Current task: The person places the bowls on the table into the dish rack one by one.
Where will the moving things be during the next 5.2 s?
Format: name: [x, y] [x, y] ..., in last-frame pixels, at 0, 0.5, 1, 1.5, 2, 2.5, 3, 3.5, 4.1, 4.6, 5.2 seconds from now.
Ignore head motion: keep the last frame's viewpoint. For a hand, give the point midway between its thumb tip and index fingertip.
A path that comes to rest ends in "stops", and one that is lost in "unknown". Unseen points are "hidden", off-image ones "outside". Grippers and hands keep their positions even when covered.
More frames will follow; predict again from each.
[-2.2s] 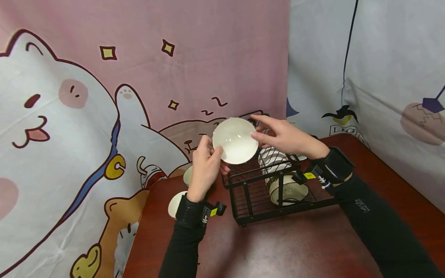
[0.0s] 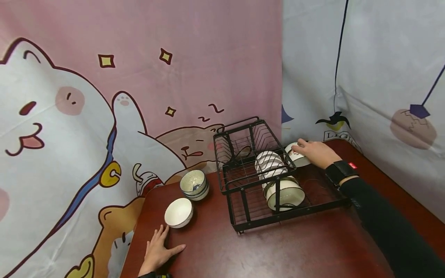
white bowl with floral pattern: [179, 212] [179, 212] [179, 212] [179, 212] [179, 212] [179, 212] [179, 212] [179, 212] [177, 210] [148, 164] [198, 143]
left hand: [173, 237] [174, 238] [174, 238] [173, 238] [174, 238] [174, 238] [174, 238] [159, 221] [163, 216] [133, 170] [177, 145]
right hand: [301, 152] [301, 151] [302, 149] [302, 151] [302, 152] [303, 152] [304, 151] [303, 151] [303, 148] [294, 100] [256, 109]

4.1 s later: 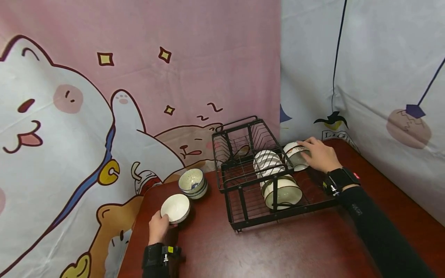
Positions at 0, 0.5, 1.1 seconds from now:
white bowl with floral pattern: [175, 208] [146, 162] [194, 142]
left hand: [161, 214] [131, 168] [175, 144]
right hand: [301, 147] [292, 99] [254, 108]

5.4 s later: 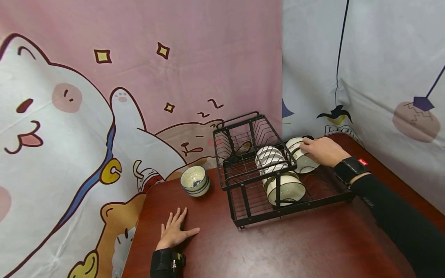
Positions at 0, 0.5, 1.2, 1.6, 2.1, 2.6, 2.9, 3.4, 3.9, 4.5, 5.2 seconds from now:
blue-rimmed fish bowl: [193, 178] [193, 178] [193, 178] [193, 178] [193, 178] [198, 191] [197, 188] [196, 187] [207, 183] stops
blue-rimmed fish bowl: [196, 188] [196, 188] [196, 188] [196, 188] [196, 188] [209, 190] [209, 188] [209, 187] [216, 181] stops
blue-rimmed fish bowl: [198, 194] [198, 194] [198, 194] [198, 194] [198, 194] [215, 190] [215, 188] [214, 188] [221, 181] stops
right hand: [306, 154] [308, 156] [305, 150] [309, 146] [311, 143] [310, 142] [315, 141] [315, 142] [317, 144] [319, 144] [323, 143]

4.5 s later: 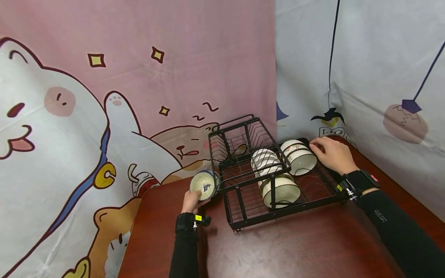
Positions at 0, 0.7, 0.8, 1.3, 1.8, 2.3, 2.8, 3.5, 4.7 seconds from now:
blue-rimmed fish bowl: [202, 186] [203, 186] [203, 186] [205, 187] [192, 198] [199, 193] [192, 188] [183, 185] [214, 143]
blue-rimmed fish bowl: [213, 183] [214, 183] [214, 183] [214, 185] [202, 205] [200, 208] [192, 196] stops
blue-rimmed fish bowl: [217, 183] [218, 183] [218, 183] [213, 194] [206, 208] [203, 212] [195, 207] stops
left hand: [197, 191] [197, 186] [198, 186] [197, 187] [188, 198] [189, 190] [184, 185] [171, 182] [203, 143]
right hand: [313, 146] [317, 145] [318, 145] [316, 145] [317, 145] [316, 146] [313, 150] [312, 137] [242, 123]

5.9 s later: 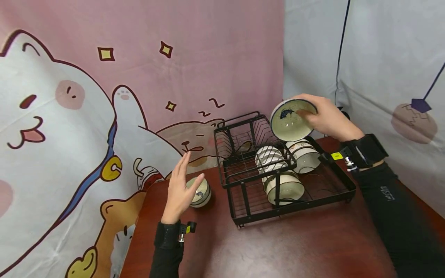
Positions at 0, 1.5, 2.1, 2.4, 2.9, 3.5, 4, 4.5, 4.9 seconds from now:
blue-rimmed fish bowl: [293, 120] [308, 164] [307, 168] stops
left hand: [195, 165] [186, 220] stops
right hand: [293, 106] [314, 160] [314, 162] [312, 162] [307, 164] [308, 162] [308, 162] [308, 161] [310, 158]

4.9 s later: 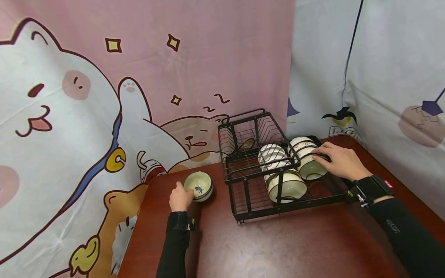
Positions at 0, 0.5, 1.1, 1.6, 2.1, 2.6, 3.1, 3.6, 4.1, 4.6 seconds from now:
blue-rimmed fish bowl: [197, 185] [186, 172] [188, 145] [230, 136] [246, 139] [263, 135] [307, 125] [320, 149] [316, 166] [315, 171]
left hand: [181, 189] [171, 177] [171, 151] [214, 141] [229, 143] [221, 142] [190, 182] [191, 206] [192, 214] unknown
right hand: [315, 158] [317, 135] [305, 105] [251, 121] [253, 127] [268, 125] [311, 115] [328, 138] [324, 160] [323, 169]

